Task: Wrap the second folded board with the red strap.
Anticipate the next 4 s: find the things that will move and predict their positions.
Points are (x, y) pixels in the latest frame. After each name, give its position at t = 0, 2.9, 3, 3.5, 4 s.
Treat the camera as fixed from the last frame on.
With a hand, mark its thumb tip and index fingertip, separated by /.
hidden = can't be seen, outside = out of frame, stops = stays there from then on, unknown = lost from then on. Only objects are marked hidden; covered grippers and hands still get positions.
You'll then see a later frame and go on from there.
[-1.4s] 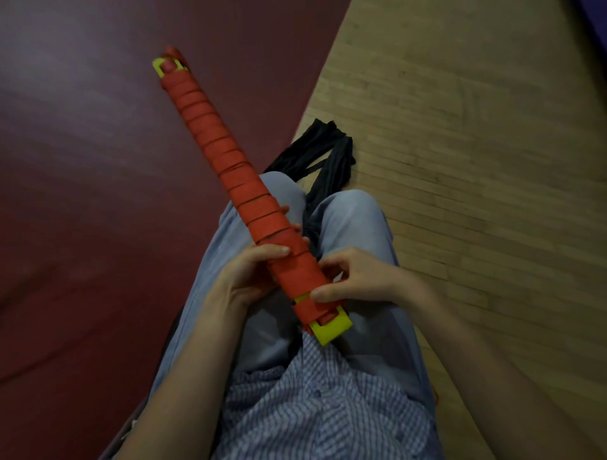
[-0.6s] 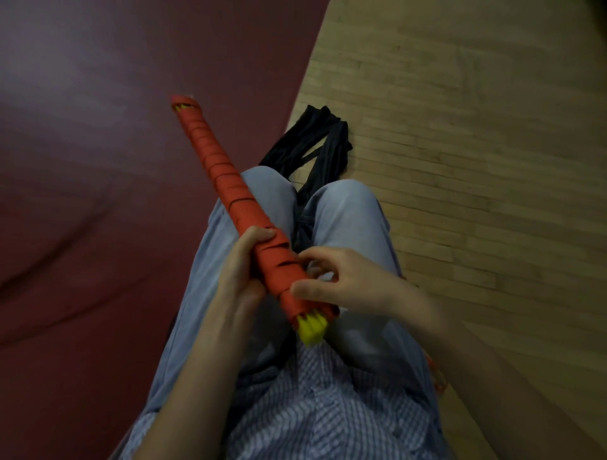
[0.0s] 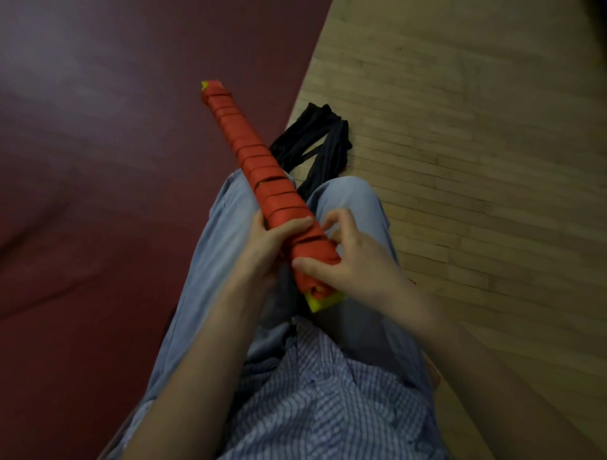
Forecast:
folded yellow slat bundle wrapped in red: (271, 190) (370, 104) (371, 108) (343, 155) (355, 109)
red strap: (319, 270) (377, 271) (381, 282) (368, 289) (363, 279)
left hand: (311, 224)/(299, 205) (365, 228)/(386, 195) (386, 222)/(408, 185) (379, 184)/(373, 169) (385, 170)/(369, 149)
right hand: (292, 257)/(318, 223) (392, 268)/(359, 256) (399, 279)/(366, 269) (359, 290)/(330, 235) (320, 277)/(330, 246)

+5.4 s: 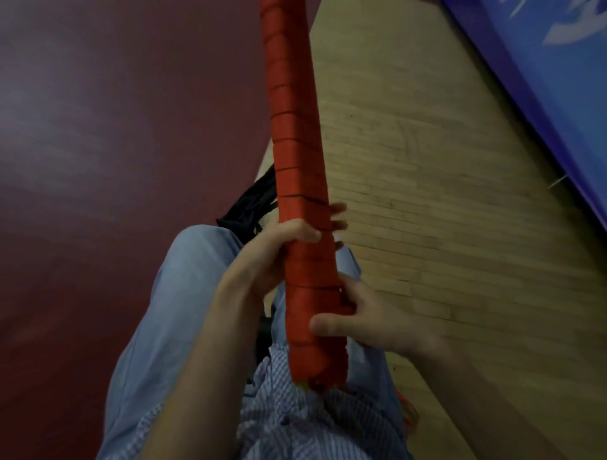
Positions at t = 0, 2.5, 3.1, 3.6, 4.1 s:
folded yellow slat bundle wrapped in red: (302, 185) (267, 196) (273, 203) (292, 215) (310, 228)
red strap: (341, 308) (361, 310) (364, 324) (363, 322) (362, 317)
left hand: (329, 240)/(337, 190) (288, 224)/(294, 217) (295, 233)/(296, 220) unknown
right hand: (299, 331)/(298, 283) (427, 287)/(432, 284) (415, 279)/(407, 278) unknown

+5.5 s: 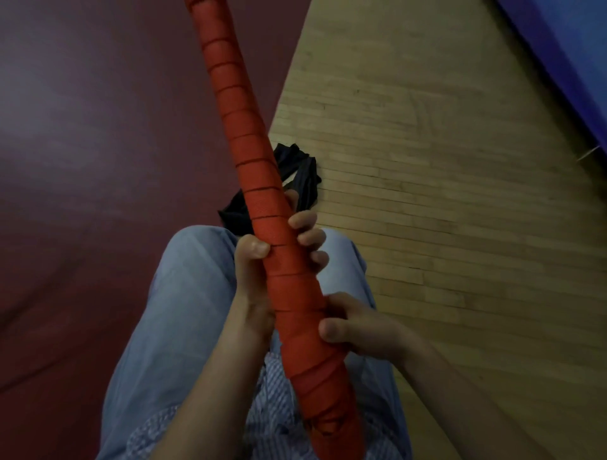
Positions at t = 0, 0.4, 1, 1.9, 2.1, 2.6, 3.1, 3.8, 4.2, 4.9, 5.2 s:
folded yellow slat bundle wrapped in red: (272, 223) (268, 210) (296, 202) (301, 219) (299, 214) (296, 238) (296, 252) (274, 231) (285, 215) (296, 212) (302, 238)
red strap: (327, 332) (329, 314) (324, 329) (328, 323) (333, 324) (335, 319) (324, 324) (323, 304) (321, 308) (341, 314) (337, 310)
right hand: (313, 346)/(282, 330) (285, 324)/(301, 303) (292, 367)/(271, 335) (296, 339)/(286, 310) (297, 337)/(288, 307) (298, 331)/(288, 296) (280, 326)/(287, 291) (280, 338)/(274, 272) (273, 321)/(276, 276) (313, 351)/(300, 309) (302, 334)/(300, 312)

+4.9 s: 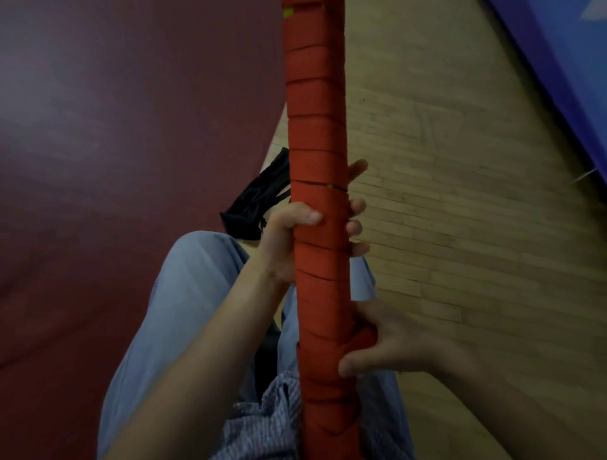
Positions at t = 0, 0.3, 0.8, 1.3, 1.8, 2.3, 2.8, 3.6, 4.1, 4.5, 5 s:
folded yellow slat bundle wrapped in red: (322, 232) (321, 256) (339, 243) (327, 263) (331, 242) (330, 232) (318, 245) (312, 250) (306, 238) (323, 266) (330, 247)
red strap: (360, 338) (356, 332) (371, 301) (369, 306) (368, 271) (352, 281) (350, 279) (352, 293) (356, 287) (354, 284) (368, 294)
left hand: (353, 221)/(385, 177) (354, 218)/(330, 195) (366, 224)/(388, 182) (340, 212)/(348, 185) (366, 188)/(358, 172) (377, 183)/(338, 146) (358, 198)/(343, 179) (339, 186)/(323, 174) (331, 193)/(360, 172) (340, 190)/(331, 186) (342, 186)/(366, 168)
right hand: (331, 373)/(319, 330) (319, 355)/(318, 332) (354, 339)/(334, 305) (335, 317)/(335, 288) (337, 274)/(334, 243) (311, 284)/(326, 222) (314, 288)/(310, 269) (315, 306)/(311, 285) (328, 328)/(324, 285) (304, 289)/(322, 287) (355, 323)/(317, 261)

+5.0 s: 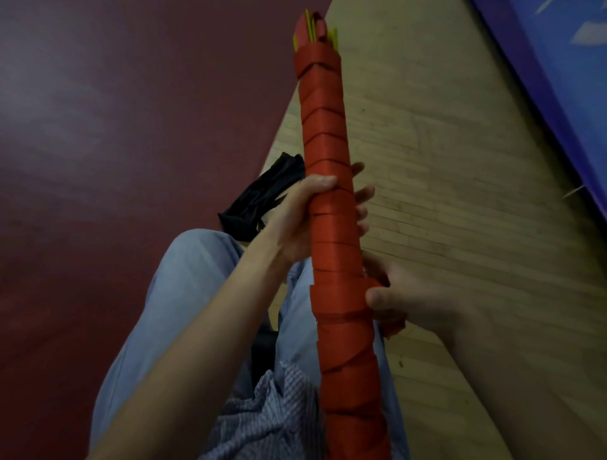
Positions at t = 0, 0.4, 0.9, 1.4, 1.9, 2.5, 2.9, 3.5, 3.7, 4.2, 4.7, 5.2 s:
folded yellow slat bundle wrapped in red: (335, 242) (335, 226) (351, 225) (335, 196) (332, 227) (328, 215) (345, 201) (355, 211) (348, 188) (328, 193) (279, 201) (278, 198)
red strap: (372, 287) (371, 257) (385, 269) (383, 249) (369, 251) (366, 245) (378, 259) (392, 274) (404, 254) (392, 258) (318, 224) (328, 266)
left hand: (350, 182)/(371, 168) (371, 161)/(358, 150) (395, 164)/(390, 146) (367, 155)/(388, 111) (384, 169)/(352, 139) (365, 177)/(359, 144) (386, 169)/(389, 135) (382, 172)/(400, 158) (392, 148)/(376, 109) (360, 174)/(388, 167) (315, 167)/(263, 95) (300, 171)/(329, 137)
right hand: (361, 312)/(320, 256) (341, 271)/(336, 199) (341, 288)/(336, 243) (347, 272)/(343, 226) (329, 257)/(324, 242) (316, 254)/(321, 215) (340, 232)/(321, 224) (381, 251)/(338, 252) (337, 204)/(339, 202) (329, 246)/(330, 227) (278, 233)/(281, 233) (276, 246)/(272, 232)

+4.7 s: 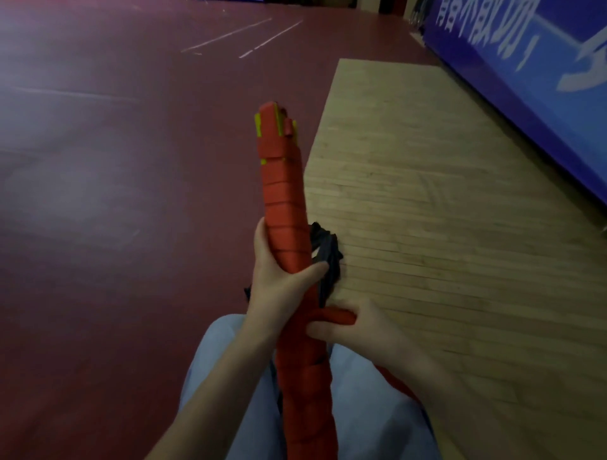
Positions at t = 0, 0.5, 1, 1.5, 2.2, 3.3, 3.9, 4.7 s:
folded yellow slat bundle wrapped in red: (301, 299) (299, 304) (315, 319) (326, 315) (337, 307) (321, 333) (330, 322) (333, 343)
red strap: (340, 317) (354, 367) (351, 325) (358, 324) (395, 365) (360, 359) (359, 349) (368, 361)
left hand: (330, 264)/(279, 208) (317, 284)/(338, 242) (338, 302)/(332, 272) (349, 275)/(333, 255) (359, 298)/(357, 255) (329, 260)/(309, 242) (341, 268)/(349, 230) (327, 288)/(327, 270)
right hand: (302, 331)/(305, 329) (302, 356)/(296, 332) (315, 347)/(324, 325) (313, 332)/(334, 345) (342, 328)/(345, 340) (318, 384)/(327, 350) (363, 364)/(337, 360) (363, 351)/(351, 351)

